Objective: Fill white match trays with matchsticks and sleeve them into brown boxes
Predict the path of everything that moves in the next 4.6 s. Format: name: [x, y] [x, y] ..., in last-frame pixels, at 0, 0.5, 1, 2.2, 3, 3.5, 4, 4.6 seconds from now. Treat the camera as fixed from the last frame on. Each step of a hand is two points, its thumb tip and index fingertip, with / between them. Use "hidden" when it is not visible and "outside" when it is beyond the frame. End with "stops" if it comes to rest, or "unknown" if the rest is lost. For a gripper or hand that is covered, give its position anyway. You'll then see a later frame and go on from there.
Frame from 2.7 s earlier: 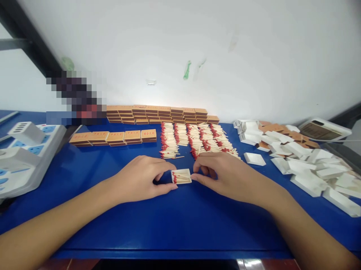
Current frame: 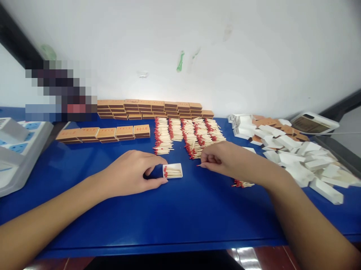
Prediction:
white match tray: [173, 171] [174, 177] [175, 188] [171, 169] [175, 182] [173, 180] [171, 168] [171, 170]
small bunch of red-tipped matchsticks: [201, 165] [174, 176] hidden hidden hidden hidden hidden hidden
small bunch of red-tipped matchsticks: hidden hidden [162, 157] [171, 169] hidden hidden hidden hidden
small bunch of red-tipped matchsticks: hidden hidden hidden hidden [160, 153] [169, 156] [170, 165] [171, 170]
left hand: [165, 179]/[166, 169] [166, 185]/[169, 176] [165, 196]/[164, 188] [164, 176]/[164, 168] [166, 192]/[165, 183] [164, 191]/[163, 182] [164, 176]/[165, 166] [164, 178]/[165, 169]
right hand: [204, 164]/[208, 168] [177, 171]/[183, 176] [165, 159]/[166, 158] [176, 166]/[178, 170] [164, 156]/[164, 157] [172, 155]/[174, 158] [176, 164]/[178, 166] [177, 166]/[177, 170]

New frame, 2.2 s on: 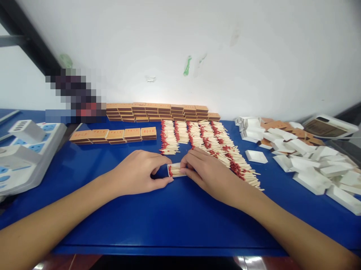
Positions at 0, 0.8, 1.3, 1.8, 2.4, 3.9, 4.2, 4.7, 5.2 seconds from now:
white match tray: [177, 170] [181, 184] [180, 182] [177, 170] [178, 171] [179, 174] [179, 175] [179, 176] [176, 167]
small bunch of red-tipped matchsticks: hidden [167, 154] [175, 158] [177, 167] [177, 171] hidden hidden hidden hidden
small bunch of red-tipped matchsticks: hidden hidden hidden hidden hidden [177, 156] [177, 156] [179, 159] [176, 164]
left hand: [170, 178]/[170, 169] [173, 194]/[171, 184] [171, 192]/[169, 183] [171, 178]/[171, 168] [171, 179]/[171, 170] [170, 181]/[171, 175] [171, 182]/[172, 174] [172, 184]/[172, 176] [170, 175]/[169, 166]
right hand: [183, 167]/[184, 172] [170, 158]/[171, 158] [178, 157]/[180, 160] [183, 166]/[184, 168] [183, 168]/[183, 172] [183, 169]/[183, 170] [182, 169]/[184, 172] [184, 157]/[187, 160] [183, 163]/[185, 164]

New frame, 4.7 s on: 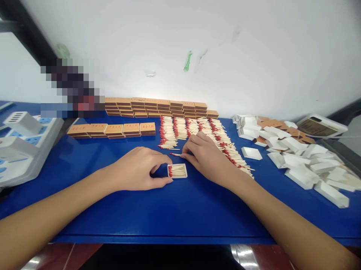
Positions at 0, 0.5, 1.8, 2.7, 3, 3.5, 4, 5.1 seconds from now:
white match tray: [177, 171] [174, 162] [174, 160] [170, 151] [172, 155] [175, 163] [179, 168] [177, 168]
small bunch of red-tipped matchsticks: hidden hidden hidden [219, 166] [219, 167] [212, 166] [180, 164] [178, 167]
left hand: [170, 179]/[171, 171] [169, 170]/[167, 162] [168, 169]/[168, 160] [166, 162]/[166, 152] [166, 163]/[167, 152] [168, 170]/[169, 161] [173, 175]/[173, 166] [172, 175]/[171, 166]
right hand: [183, 153]/[185, 156] [181, 159]/[183, 160] [183, 148]/[186, 151] [210, 150]/[214, 155] [225, 164]/[226, 168] [218, 168]/[222, 170] [183, 170]/[184, 170] [180, 166]/[180, 167]

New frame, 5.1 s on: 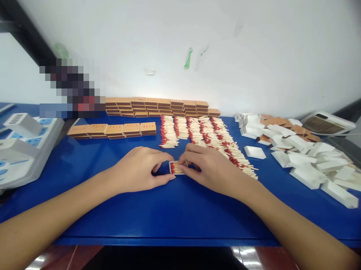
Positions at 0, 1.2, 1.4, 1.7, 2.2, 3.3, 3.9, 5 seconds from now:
white match tray: [178, 168] [178, 167] [178, 166] [179, 165] [178, 166] [177, 175] [173, 163] [173, 159]
small bunch of red-tipped matchsticks: hidden hidden hidden hidden hidden [168, 148] [176, 149] [172, 157]
left hand: [173, 175]/[172, 166] [171, 173]/[170, 167] [171, 174]/[169, 168] [172, 174]/[171, 165] [172, 174]/[170, 165] [169, 181]/[163, 178] [167, 170]/[166, 164] [167, 166]/[166, 159]
right hand: [181, 166]/[181, 167] [182, 163]/[183, 166] [182, 163]/[180, 165] [185, 157]/[182, 157] [185, 141]/[182, 142] [172, 147]/[173, 149] [179, 147]/[183, 150] [177, 154]/[176, 160]

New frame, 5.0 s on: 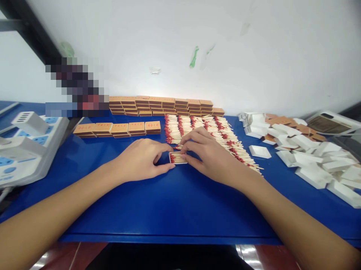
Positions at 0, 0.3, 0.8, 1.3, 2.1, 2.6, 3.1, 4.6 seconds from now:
small bunch of red-tipped matchsticks: hidden hidden hidden [182, 149] [179, 156] hidden hidden hidden
right hand: [183, 153]/[182, 158] [181, 155]/[181, 159] [184, 154]/[181, 158] [188, 148]/[191, 152] [185, 157]/[187, 158] [188, 155]/[189, 159] [182, 158]/[184, 161] [183, 159]/[185, 164]

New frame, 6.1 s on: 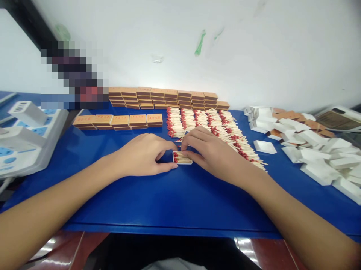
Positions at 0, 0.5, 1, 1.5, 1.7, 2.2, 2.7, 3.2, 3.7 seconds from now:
right hand: [183, 152]/[184, 154] [190, 144]/[189, 146] [187, 151]/[189, 155] [186, 153]/[188, 157] [186, 153]/[187, 158] [185, 154]/[183, 159] [183, 154]/[181, 159] [192, 146]/[183, 151] [187, 142]/[187, 144]

